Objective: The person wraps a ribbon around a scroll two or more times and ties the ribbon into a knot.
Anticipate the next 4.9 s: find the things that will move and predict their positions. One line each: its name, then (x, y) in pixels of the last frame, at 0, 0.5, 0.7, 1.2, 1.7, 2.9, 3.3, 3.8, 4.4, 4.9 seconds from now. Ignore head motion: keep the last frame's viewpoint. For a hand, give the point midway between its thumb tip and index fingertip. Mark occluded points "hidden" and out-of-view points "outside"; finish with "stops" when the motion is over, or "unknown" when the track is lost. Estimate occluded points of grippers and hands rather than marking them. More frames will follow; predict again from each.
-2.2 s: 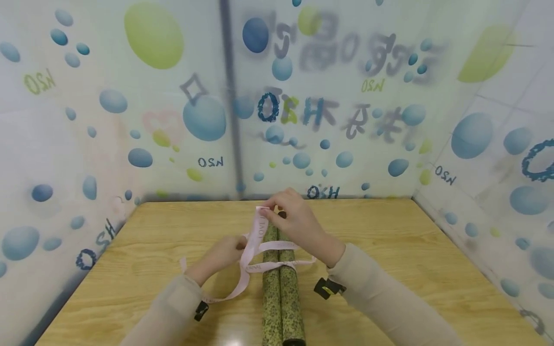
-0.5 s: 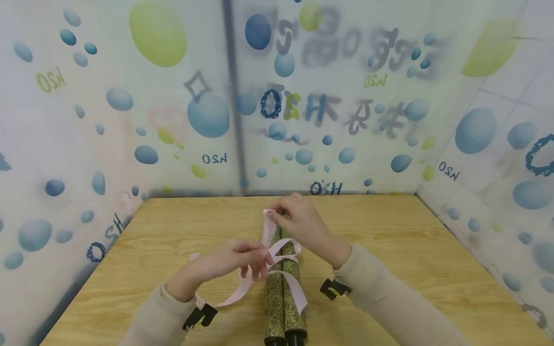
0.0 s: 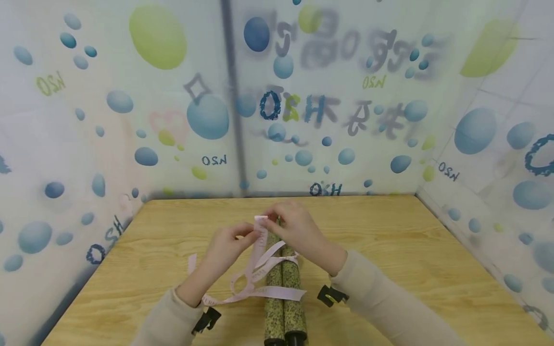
pink ribbon: (259, 266) (251, 268) (251, 268) (258, 267) (266, 265) (275, 263) (273, 263) (271, 264) (271, 263) (285, 267)
left hand: (257, 232) (239, 223) (237, 224) (225, 219) (216, 216) (209, 223) (209, 224) (197, 239) (230, 247) (274, 268)
right hand: (257, 224) (254, 299) (260, 294) (303, 295) (352, 299) (355, 278) (291, 268) (281, 272) (284, 271) (288, 262)

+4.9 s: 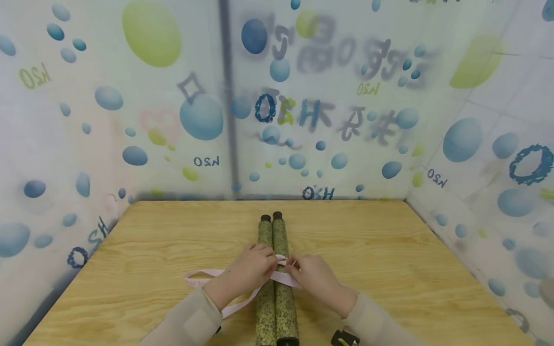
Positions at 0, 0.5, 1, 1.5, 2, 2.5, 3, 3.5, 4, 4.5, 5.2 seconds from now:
pink ribbon: (279, 272) (282, 268) (282, 264) (283, 265) (282, 267) (282, 264) stops
left hand: (268, 272) (273, 263) (274, 258) (276, 256) (277, 253) (275, 255) (275, 259) (270, 260) (269, 261) (241, 261) (201, 269)
right hand: (282, 267) (280, 258) (278, 260) (277, 256) (279, 250) (277, 256) (280, 251) (283, 264) (291, 247) (304, 252) (320, 256)

